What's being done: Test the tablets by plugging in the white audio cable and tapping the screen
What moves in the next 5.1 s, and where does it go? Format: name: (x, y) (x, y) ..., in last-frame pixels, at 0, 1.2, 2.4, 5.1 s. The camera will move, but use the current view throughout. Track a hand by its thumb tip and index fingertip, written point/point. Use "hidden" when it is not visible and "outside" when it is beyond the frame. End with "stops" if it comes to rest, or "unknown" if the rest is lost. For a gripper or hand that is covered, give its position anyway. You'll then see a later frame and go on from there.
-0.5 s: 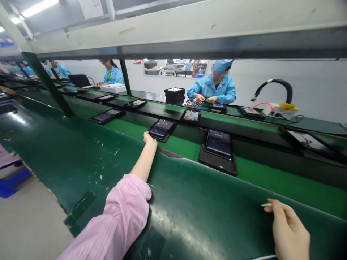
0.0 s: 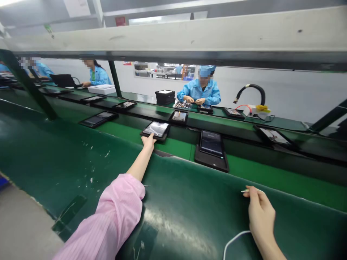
black tablet in foam tray: (156, 130) (154, 238) (154, 245) (160, 235)
white audio cable: (234, 238) (191, 254) (193, 207) (187, 244)
left hand: (149, 129)/(149, 130) outside/(129, 228) outside/(115, 237) outside/(143, 212)
right hand: (249, 184)/(245, 192) (177, 181)/(181, 183) (168, 188)/(177, 190) unknown

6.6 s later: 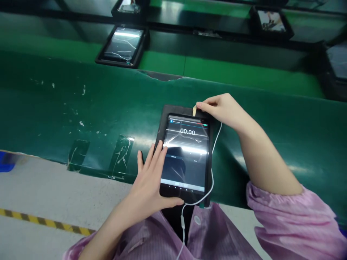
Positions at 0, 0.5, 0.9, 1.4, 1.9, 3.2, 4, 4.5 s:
black tablet in foam tray: (185, 155) (183, 153) (182, 155) (185, 152) (334, 4) hidden hidden hidden
black tablet: (123, 44) (123, 44) (123, 44) (123, 44) (123, 44) (199, 17) (212, 7) (206, 167)
black foam tray: (124, 47) (124, 47) (124, 47) (124, 47) (124, 47) (192, 32) (197, 31) (204, 175)
white audio cable: (213, 155) (216, 139) (218, 136) (237, 152) (245, 157) (254, 150) (251, 153) (239, 163)
left hand: (180, 196)/(167, 144) (182, 197)/(171, 147) (182, 198)/(172, 147) (178, 198)/(162, 140) (218, 104)/(210, 61) (177, 67)/(180, 71) (184, 61)/(187, 56) (204, 213)/(196, 204)
right hand: (196, 104)/(197, 111) (192, 107)/(195, 113) (197, 98)/(201, 103) (276, 98)/(272, 107) (301, 95)/(283, 106) (298, 94)/(279, 104) (304, 93)/(278, 105) (258, 107)/(241, 114)

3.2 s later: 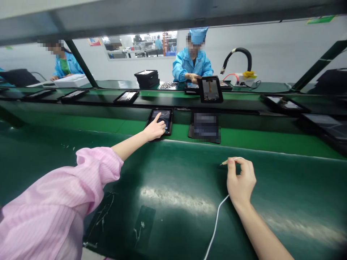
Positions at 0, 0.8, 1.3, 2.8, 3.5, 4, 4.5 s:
black tablet: (161, 121) (163, 121) (161, 229) (101, 247) (120, 259) outside hidden
black foam tray: (160, 123) (162, 124) (159, 238) (150, 243) stops
white audio cable: (219, 209) (218, 213) (206, 225) (209, 182) (171, 200) (159, 217) outside
left hand: (160, 134)/(162, 135) (163, 131)/(165, 128) outside (127, 256)/(137, 202) (115, 241)/(145, 233) (110, 256)/(135, 238) (117, 226)/(135, 216)
right hand: (230, 159)/(227, 164) (231, 159)/(227, 164) (205, 169)/(202, 171) (206, 191)/(201, 197) unknown

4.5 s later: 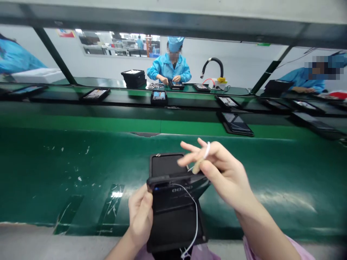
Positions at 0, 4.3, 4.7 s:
black tablet: (178, 190) (172, 177) (173, 179)
white audio cable: (192, 199) (218, 192) (218, 192)
left hand: (148, 190)/(155, 188) (172, 195)/(152, 170) (178, 211)/(156, 172)

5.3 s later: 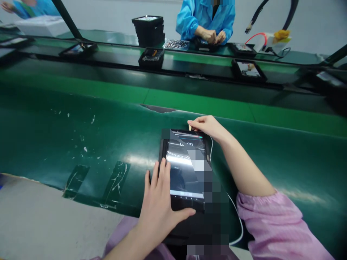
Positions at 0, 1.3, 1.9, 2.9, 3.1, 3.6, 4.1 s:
white audio cable: (222, 184) (219, 179) (215, 166) (222, 195) (225, 198) (218, 186) (219, 191)
left hand: (186, 204)/(168, 159) (184, 201)/(169, 159) (183, 198)/(169, 160) (182, 195)/(169, 161) (180, 196)/(168, 161) (192, 199)/(184, 168) (193, 200)/(179, 165)
right hand: (185, 122)/(192, 129) (184, 122)/(192, 130) (189, 109)/(195, 117) (184, 117)/(188, 122) (186, 117)/(189, 124) (185, 122)/(191, 125) (188, 121)/(189, 125)

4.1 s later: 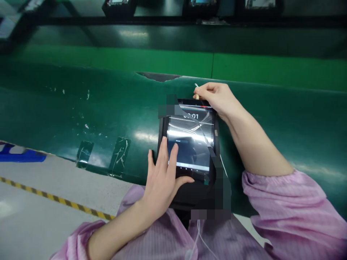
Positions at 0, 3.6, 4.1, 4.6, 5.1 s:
left hand: (193, 175)/(177, 141) (183, 159)/(167, 129) stops
right hand: (193, 89)/(194, 94) (207, 251)/(186, 247) (192, 229)/(185, 231) (189, 230)/(184, 229) (185, 228)/(182, 229)

